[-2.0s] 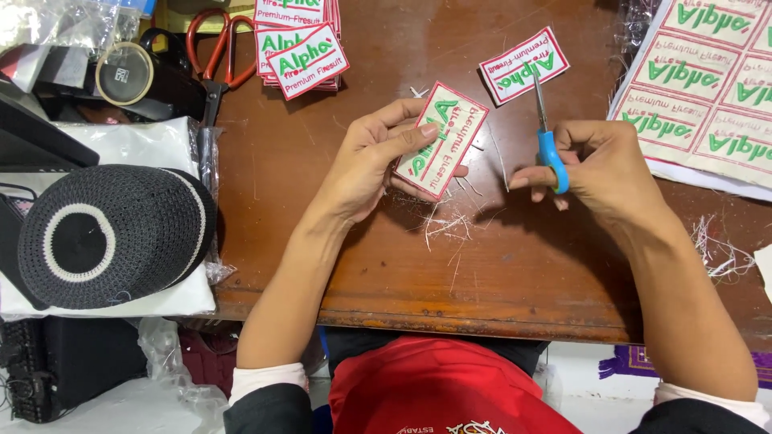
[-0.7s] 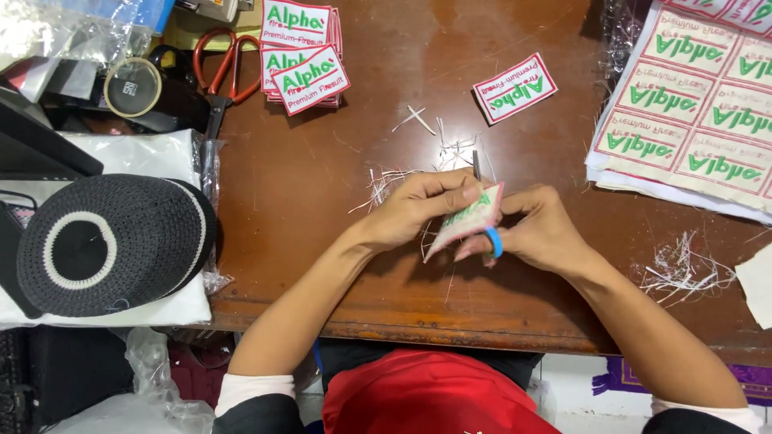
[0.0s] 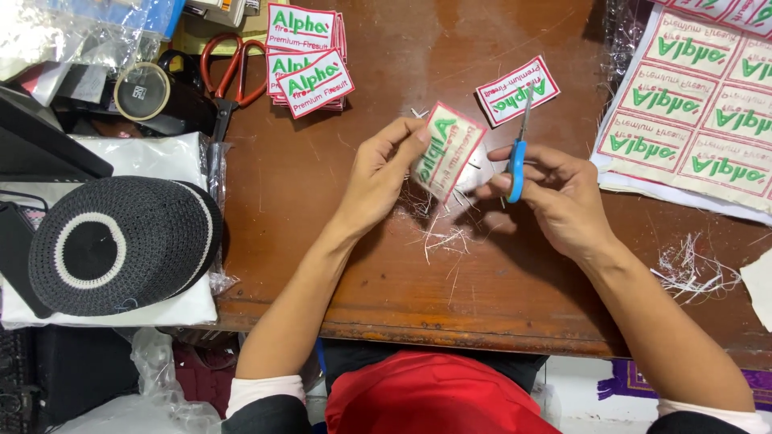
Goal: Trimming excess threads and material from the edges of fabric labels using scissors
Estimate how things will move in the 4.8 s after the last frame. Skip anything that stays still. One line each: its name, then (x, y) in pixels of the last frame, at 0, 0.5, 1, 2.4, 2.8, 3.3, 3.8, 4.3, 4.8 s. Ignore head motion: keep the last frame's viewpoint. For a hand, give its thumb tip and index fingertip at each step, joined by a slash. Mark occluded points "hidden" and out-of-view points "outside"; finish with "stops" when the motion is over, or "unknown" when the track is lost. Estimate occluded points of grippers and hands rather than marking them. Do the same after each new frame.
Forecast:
blue-handled scissors: (520, 147) (533, 142) (544, 143) (523, 160) (535, 153) (489, 193) (491, 194) (556, 139) (534, 150)
red-bordered Alpha fabric label: (446, 151) (469, 171) (477, 169) (479, 160) (472, 147) (461, 134) (457, 122) (499, 144) (480, 161)
left hand: (428, 136)/(441, 139) (460, 184)/(464, 184) (474, 190)/(485, 157) (480, 169)/(481, 160) (462, 160)/(464, 154) (449, 144)/(456, 140) (441, 138)/(451, 134) (471, 172)/(475, 165) (456, 174)/(440, 112)
right hand: (489, 182)/(488, 154) (494, 174)/(501, 153) (501, 167)/(521, 148) (492, 179)/(508, 151) (497, 179)/(514, 156) (478, 224)/(484, 231) (478, 227)/(484, 230) (508, 159)/(531, 144) (488, 175)/(507, 159)

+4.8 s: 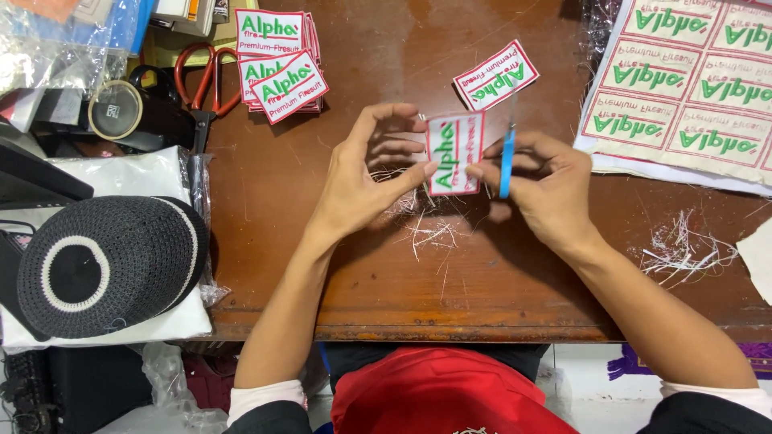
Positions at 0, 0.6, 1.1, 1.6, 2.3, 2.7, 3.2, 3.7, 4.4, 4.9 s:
blue-handled scissors: (510, 139) (512, 143) (503, 151) (502, 151) (478, 184) (477, 183) (506, 159) (455, 202) (458, 194) (484, 201)
red-bordered Alpha fabric label: (456, 154) (463, 190) (465, 194) (464, 198) (442, 171) (441, 168) (452, 167) (457, 160) (461, 159) (441, 137)
left hand: (433, 169)/(411, 107) (453, 172)/(455, 146) (456, 171)/(459, 165) (459, 186)/(457, 175) (424, 154)/(425, 147) (422, 152)/(425, 147) (429, 147)/(434, 144) (421, 135)/(428, 138) (424, 140)/(430, 140) (399, 125)/(407, 128)
right hand: (466, 168)/(485, 150) (476, 165)/(489, 152) (469, 172)/(482, 160) (470, 167)/(482, 156) (469, 220)/(471, 222) (465, 219)/(475, 224) (468, 177)/(485, 166) (440, 242)/(448, 240) (446, 226)/(455, 231) (446, 227)/(462, 214)

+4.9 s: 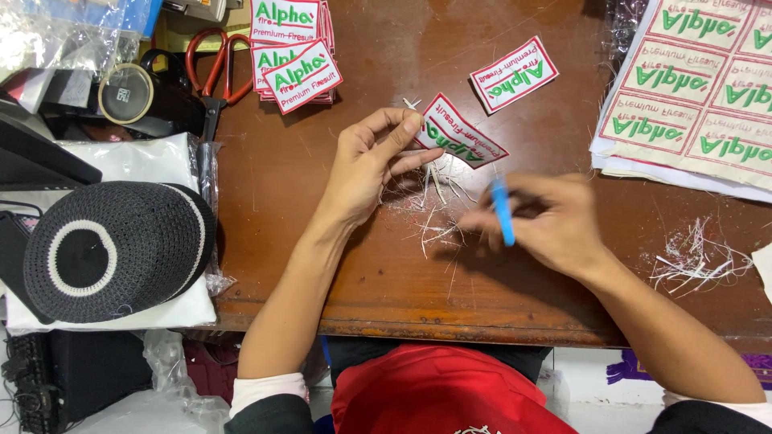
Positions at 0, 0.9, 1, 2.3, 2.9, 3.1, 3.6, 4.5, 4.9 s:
blue-handled scissors: (499, 199) (549, 130) (547, 132) (527, 156) (518, 164) (524, 162) (519, 162) (511, 156) (469, 198)
red-bordered Alpha fabric label: (457, 133) (484, 150) (483, 152) (467, 176) (459, 184) (465, 181) (462, 182) (429, 171) (437, 178)
left hand: (415, 119)/(422, 122) (421, 167)/(418, 159) (420, 175)/(411, 168) (455, 163)/(449, 150) (456, 158)/(449, 147) (451, 148)/(445, 142) (450, 147)/(443, 145) (435, 149)/(431, 135) (432, 151)/(425, 127)
right hand: (459, 224)/(476, 212) (502, 152)/(525, 135) (494, 157)/(520, 138) (479, 182)/(500, 162) (478, 187)/(495, 167) (484, 182)/(501, 161) (475, 186)/(492, 165) (469, 194)/(487, 182) (457, 244)/(465, 240)

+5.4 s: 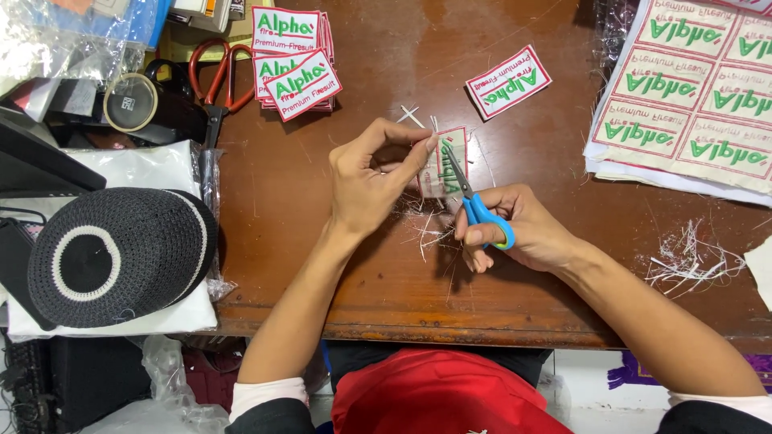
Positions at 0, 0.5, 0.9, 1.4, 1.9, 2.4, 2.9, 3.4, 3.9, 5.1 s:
red-bordered Alpha fabric label: (444, 163) (452, 161) (458, 164) (463, 161) (459, 162) (466, 173) (470, 176) (477, 173) (477, 174) (483, 162)
left hand: (429, 144)/(424, 131) (436, 136)/(440, 131) (440, 138)/(441, 131) (437, 140)/(438, 134) (432, 130)/(433, 124) (436, 136)/(444, 139) (441, 139)/(454, 148) (438, 141)/(447, 147) stops
right hand: (461, 239)/(459, 239) (452, 232)/(447, 226) (455, 232)/(451, 226) (470, 223)/(454, 225) (446, 252)/(452, 246) (448, 228)/(450, 235) (462, 225)/(447, 239) (482, 210)/(453, 234) (485, 214)/(459, 236) (469, 203)/(456, 218)

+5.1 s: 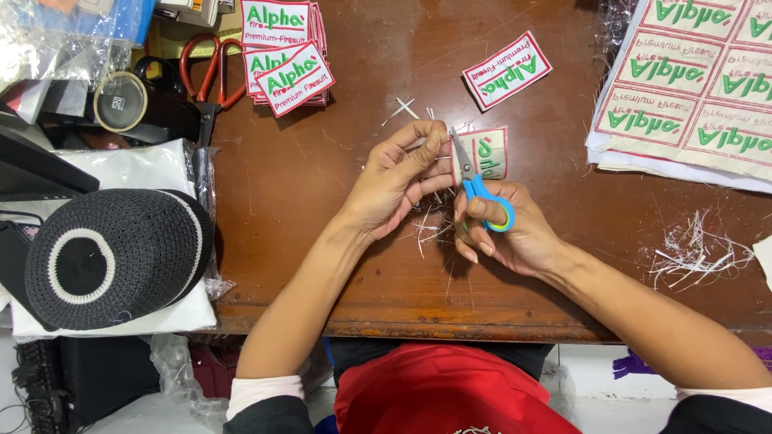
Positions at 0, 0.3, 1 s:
blue-handled scissors: (472, 182) (491, 175) (558, 118)
left hand: (435, 136)/(446, 137) (456, 151)/(465, 152) (453, 168)/(453, 161)
right hand: (466, 199)/(453, 215) (502, 189)/(460, 206) (499, 140)/(525, 125)

